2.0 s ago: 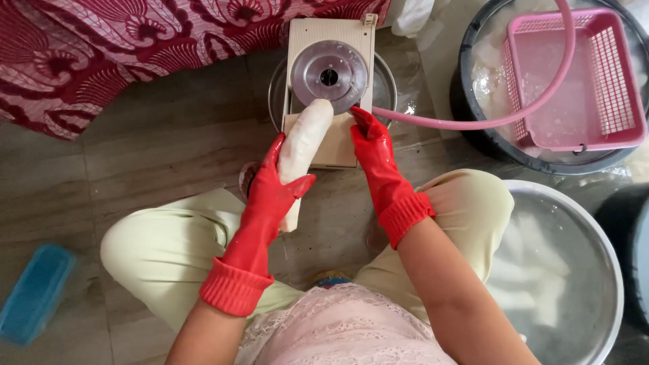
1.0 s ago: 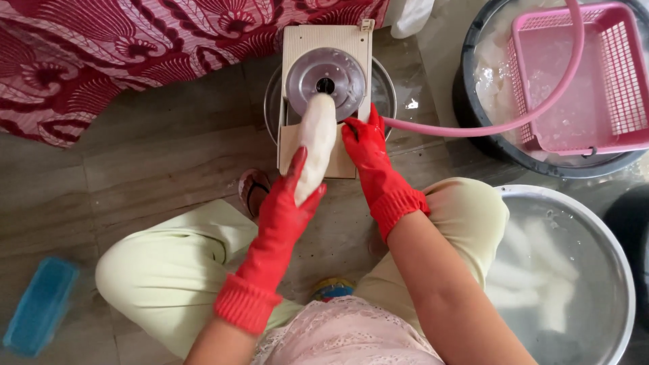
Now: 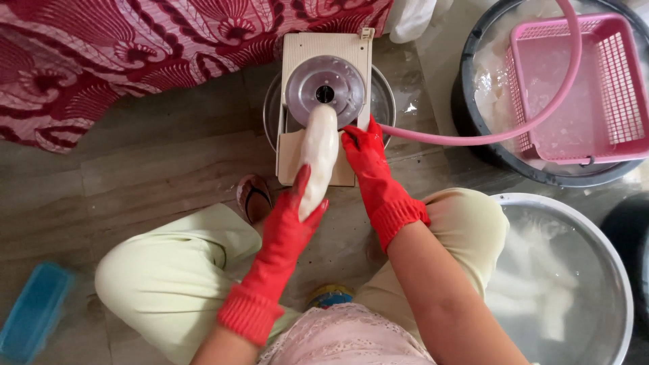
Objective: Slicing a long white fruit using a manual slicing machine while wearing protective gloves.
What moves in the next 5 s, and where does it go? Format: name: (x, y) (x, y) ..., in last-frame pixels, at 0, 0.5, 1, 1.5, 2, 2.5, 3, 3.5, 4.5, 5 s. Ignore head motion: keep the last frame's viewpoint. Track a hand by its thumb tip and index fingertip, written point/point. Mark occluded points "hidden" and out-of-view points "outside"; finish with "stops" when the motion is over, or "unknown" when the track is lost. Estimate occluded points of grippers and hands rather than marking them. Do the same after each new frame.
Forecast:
long white peeled fruit: (318, 162) (316, 162) (319, 159) (321, 147) (316, 144) (307, 167) (323, 162) (319, 175) (317, 190) (318, 189)
left hand: (327, 207)/(306, 170) (326, 204)/(306, 167) (329, 201)/(307, 164) (334, 183)/(310, 144) (327, 172)/(297, 139) (315, 202)/(284, 168) (331, 201)/(310, 167) (328, 219)/(308, 183) (325, 233)/(304, 195) (327, 234)/(306, 196)
right hand: (339, 136)/(342, 125) (340, 134)/(344, 122) (338, 135)/(340, 126) (339, 136)/(339, 128) (342, 137)/(339, 131) (342, 133)/(343, 122) (341, 132)/(348, 116) (342, 131)/(351, 113) stops

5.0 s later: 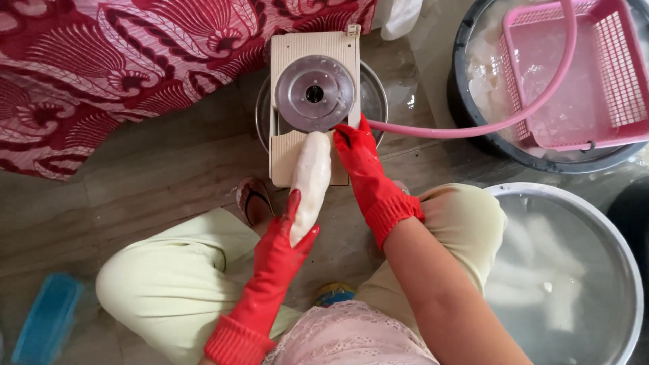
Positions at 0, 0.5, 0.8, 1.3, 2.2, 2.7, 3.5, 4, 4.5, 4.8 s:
long white peeled fruit: (309, 188) (280, 143) (277, 180) (285, 194) (306, 173) (302, 176) (298, 205) (298, 208) (297, 205) (300, 155)
left hand: (319, 232)/(297, 195) (259, 155)/(280, 163) (247, 182)/(273, 187) (299, 230)/(297, 201) (325, 204)/(308, 173) (327, 210)/(298, 169) (323, 236)/(307, 217) (325, 239)/(309, 220) (325, 237)/(310, 223) (331, 187)/(304, 154)
right hand: (334, 130)/(344, 110) (346, 134)/(346, 120) (307, 153)/(302, 115) (296, 184)/(273, 152) (334, 142)/(331, 133) stops

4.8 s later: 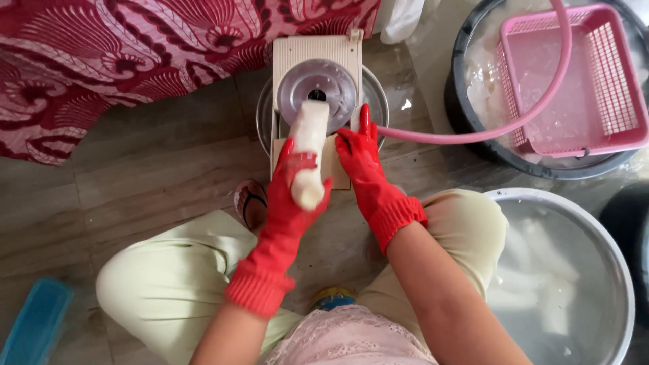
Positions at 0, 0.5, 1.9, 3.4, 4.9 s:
long white peeled fruit: (308, 152) (309, 153) (311, 169) (308, 186) (311, 168)
left hand: (339, 184)/(313, 151) (335, 183)/(317, 163) (336, 198)/(306, 159) (337, 219)/(305, 175) (325, 196)/(319, 173)

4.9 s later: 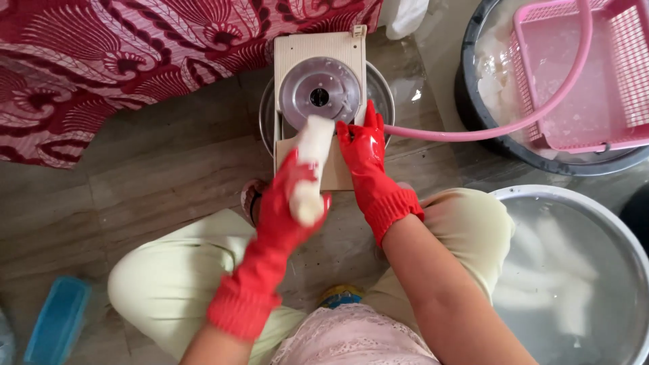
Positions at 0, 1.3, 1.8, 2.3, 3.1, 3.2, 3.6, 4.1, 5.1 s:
long white peeled fruit: (309, 167) (264, 154) (266, 186) (293, 181) (309, 191) (311, 175) (311, 157) (312, 192) (308, 185)
left hand: (324, 195)/(318, 172) (223, 140)/(230, 134) (219, 187)/(222, 185) (295, 228)/(272, 180) (318, 232)/(298, 195) (323, 212)/(302, 179) (322, 193)/(302, 160) (318, 229)/(301, 197) (318, 222)/(298, 189)
right hand: (338, 125)/(341, 131) (318, 155)/(330, 106) (304, 166)/(284, 140) (326, 164)/(305, 129) (338, 133)/(338, 133) stops

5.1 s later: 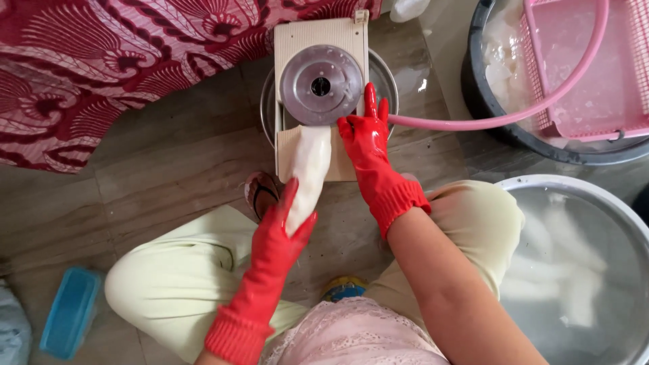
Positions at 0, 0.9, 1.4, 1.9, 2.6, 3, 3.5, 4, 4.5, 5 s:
long white peeled fruit: (308, 177) (315, 127) (316, 160) (312, 171) (284, 171) (306, 184) (307, 182) (313, 165) (312, 152) (316, 143)
left hand: (320, 215)/(298, 182) (331, 159)/(303, 122) (329, 190)/(307, 161) (323, 204)/(302, 176) (253, 184)/(284, 197) (315, 223)/(295, 182) (322, 215)/(301, 178) (319, 190)/(300, 154) (318, 179)/(298, 145) (323, 176)/(302, 138)

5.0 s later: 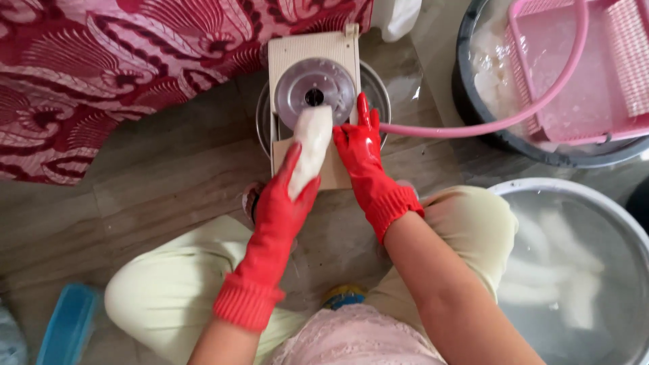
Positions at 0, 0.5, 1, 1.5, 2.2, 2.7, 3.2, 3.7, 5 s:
long white peeled fruit: (308, 151) (299, 135) (276, 173) (271, 158) (271, 174) (271, 170) (269, 150) (273, 131) (268, 170)
left hand: (316, 183)/(295, 146) (304, 150)/(285, 128) (242, 176)/(276, 177) (296, 146)/(264, 135) (285, 161)/(253, 157) (279, 169)/(260, 156) (281, 148)/(255, 136) (291, 108)/(259, 111) (293, 137)/(263, 150)
right hand: (332, 131)/(336, 130) (334, 134)/(338, 131) (287, 167)/(284, 121) (293, 164)/(292, 123) (343, 137)/(347, 132) (347, 143)/(348, 136) (346, 145)/(346, 135) (341, 143)/(360, 118) (353, 148)/(351, 135)

